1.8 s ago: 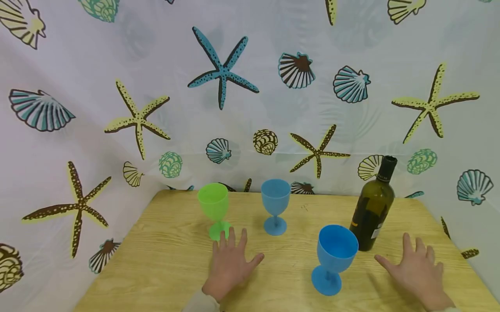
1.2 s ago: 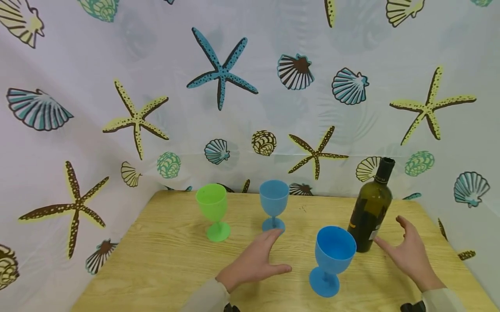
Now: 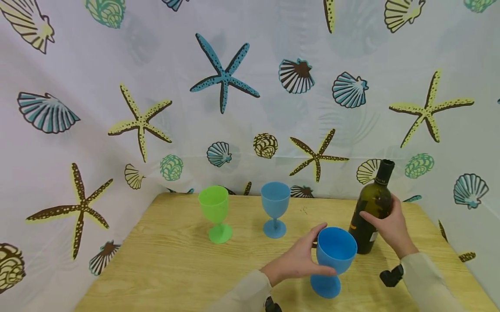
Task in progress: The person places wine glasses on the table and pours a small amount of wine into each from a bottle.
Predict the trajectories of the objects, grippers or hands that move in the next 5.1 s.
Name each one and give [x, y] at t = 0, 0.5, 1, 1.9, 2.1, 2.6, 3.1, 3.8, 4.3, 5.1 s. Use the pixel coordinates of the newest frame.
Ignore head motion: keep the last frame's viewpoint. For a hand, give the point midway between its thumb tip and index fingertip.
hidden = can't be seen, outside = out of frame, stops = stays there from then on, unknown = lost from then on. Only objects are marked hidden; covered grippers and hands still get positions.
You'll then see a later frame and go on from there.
dark blue plastic wine glass: [333, 263] [334, 263] [331, 263] [319, 257] [315, 256] [309, 253] stops
dark green wine bottle: [372, 211] [372, 212] [371, 211] [383, 226] [387, 229] [384, 239] [383, 242] [389, 242] [391, 237] [393, 229]
left hand: [310, 234] [312, 235] [313, 238] [301, 228] [297, 226] [290, 222] stops
right hand: [350, 196] [348, 194] [346, 195] [353, 210] [356, 214] [351, 227] [350, 232] [348, 230] [347, 227] [348, 222]

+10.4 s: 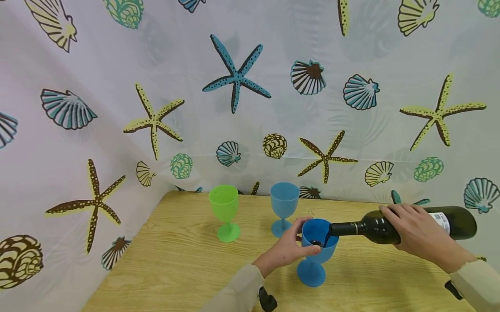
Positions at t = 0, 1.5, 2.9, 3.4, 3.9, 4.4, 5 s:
dark green wine bottle: [406, 225] [404, 229] [392, 244] [384, 237] [390, 232] [400, 229] [403, 229]
right hand: [359, 219] [357, 221] [352, 232] [352, 226] [357, 217] [371, 212] [374, 212]

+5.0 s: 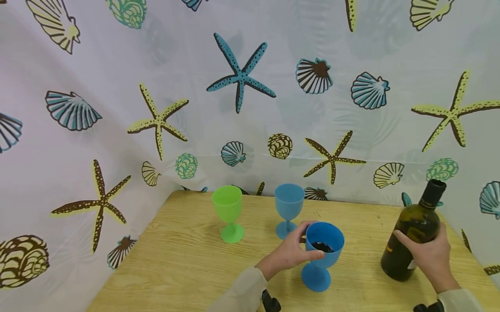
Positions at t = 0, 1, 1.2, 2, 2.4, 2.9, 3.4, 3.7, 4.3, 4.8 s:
dark blue plastic wine glass: [322, 257] [329, 247] [331, 243] [340, 231] [342, 227] [344, 219] stops
left hand: [302, 227] [308, 218] [311, 215] [320, 204] [322, 200] [323, 195] [323, 195] [321, 193] [316, 192] [289, 187]

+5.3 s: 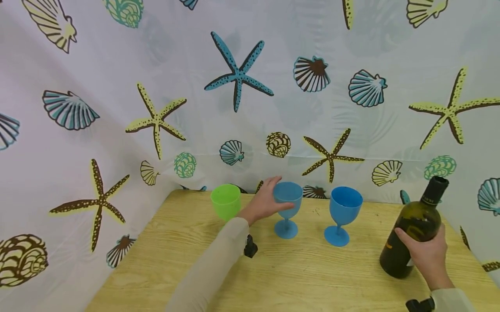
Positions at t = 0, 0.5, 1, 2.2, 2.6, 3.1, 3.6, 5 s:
light blue plastic wine glass: [287, 210] [287, 210] [291, 216] [302, 235] [306, 242] [311, 248] stops
dark green wine bottle: [414, 231] [414, 231] [414, 231] [415, 231] [414, 231] [415, 232] [410, 233] [392, 241]
left hand: [271, 186] [270, 188] [272, 192] [285, 208] [288, 215] [291, 219] stops
right hand: [383, 212] [383, 212] [382, 213] [383, 213] [383, 212] [382, 213] [379, 216] [349, 228]

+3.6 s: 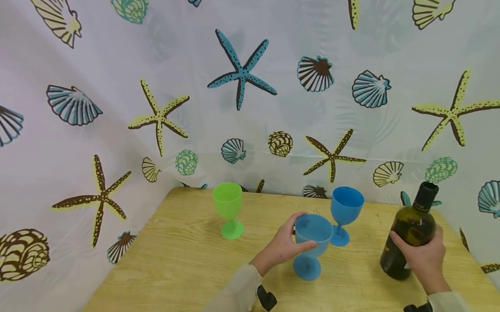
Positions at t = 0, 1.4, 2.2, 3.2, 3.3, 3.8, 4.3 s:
dark green wine bottle: [410, 234] [393, 241] [399, 234] [403, 228] stops
right hand: [379, 217] [350, 228] [354, 225] [355, 220] stops

